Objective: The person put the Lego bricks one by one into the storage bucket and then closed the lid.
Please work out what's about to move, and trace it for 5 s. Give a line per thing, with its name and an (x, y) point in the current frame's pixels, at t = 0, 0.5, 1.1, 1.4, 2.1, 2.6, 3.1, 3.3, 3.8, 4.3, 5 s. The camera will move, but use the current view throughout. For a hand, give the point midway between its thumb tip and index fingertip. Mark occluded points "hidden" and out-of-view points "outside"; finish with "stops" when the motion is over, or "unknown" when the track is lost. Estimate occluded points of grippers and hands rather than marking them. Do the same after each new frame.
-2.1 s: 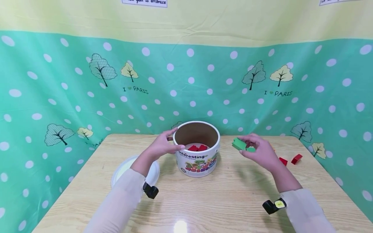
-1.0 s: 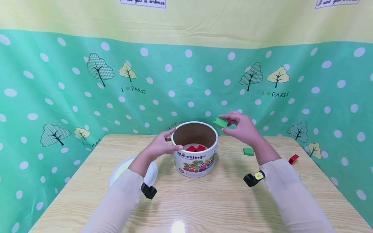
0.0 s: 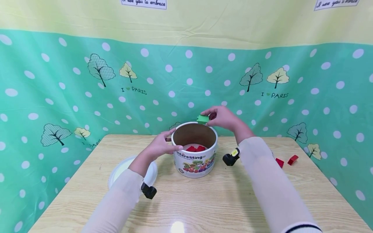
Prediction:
right hand: (202, 120) (201, 125) (202, 125) (204, 125) (212, 129) (220, 138) (231, 144) (235, 145) (245, 149) (256, 152) (270, 155)

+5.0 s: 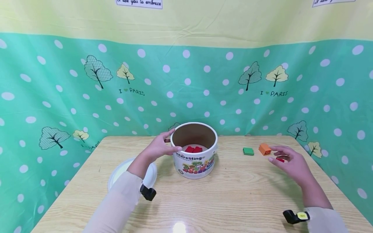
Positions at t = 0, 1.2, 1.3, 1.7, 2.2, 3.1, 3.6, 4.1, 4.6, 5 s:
red Lego brick: (280, 161) (280, 161) (280, 161) (280, 161) (278, 161) (274, 164) (269, 164) (254, 156) (242, 143) (232, 134)
right hand: (270, 154) (282, 161) (282, 161) (281, 164) (280, 164) (273, 166) (267, 166) (253, 158) (241, 145) (231, 136)

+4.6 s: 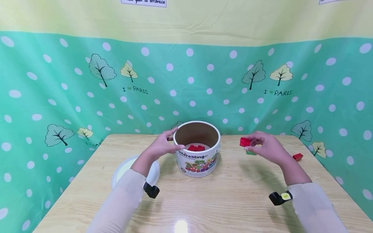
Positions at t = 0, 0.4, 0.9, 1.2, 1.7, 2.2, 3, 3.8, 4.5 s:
red Lego brick: (245, 142) (235, 133) (226, 126) (222, 121) (213, 119) (206, 121) (208, 125) (209, 148) hidden
right hand: (244, 144) (234, 135) (223, 127) (219, 123) (210, 120) (204, 122) (206, 125) (210, 125) (227, 131)

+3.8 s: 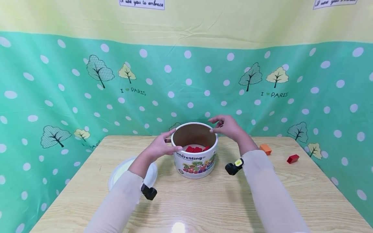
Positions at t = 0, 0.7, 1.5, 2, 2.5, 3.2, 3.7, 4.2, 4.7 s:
green Lego brick: (248, 152) (248, 152) (248, 152) (248, 152) (248, 152) (248, 151) (246, 154) (244, 150) (239, 137)
right hand: (208, 127) (224, 132) (243, 141) (249, 146) (249, 149) (248, 152) (248, 155) (246, 151) (241, 139)

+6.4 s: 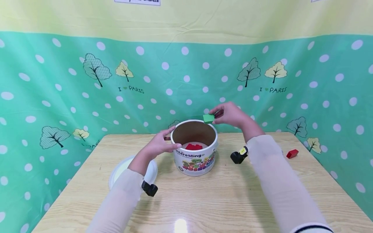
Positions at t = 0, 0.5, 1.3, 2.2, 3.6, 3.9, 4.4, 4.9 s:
green Lego brick: (209, 118) (205, 121) (202, 146) stops
right hand: (209, 119) (206, 121) (204, 124) (229, 126) (265, 142) (264, 145) (266, 145) (267, 146)

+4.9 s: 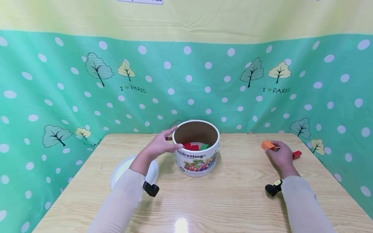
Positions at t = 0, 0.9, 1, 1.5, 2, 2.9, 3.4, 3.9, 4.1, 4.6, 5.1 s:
orange Lego brick: (268, 146) (258, 143) (256, 143) (244, 136) (235, 133) (214, 127) (207, 125) (204, 124) (204, 125) (207, 128) (199, 149)
right hand: (270, 147) (259, 144) (258, 143) (246, 136) (236, 132) (214, 127) (207, 124) (204, 123) (205, 124) (209, 125) (212, 125)

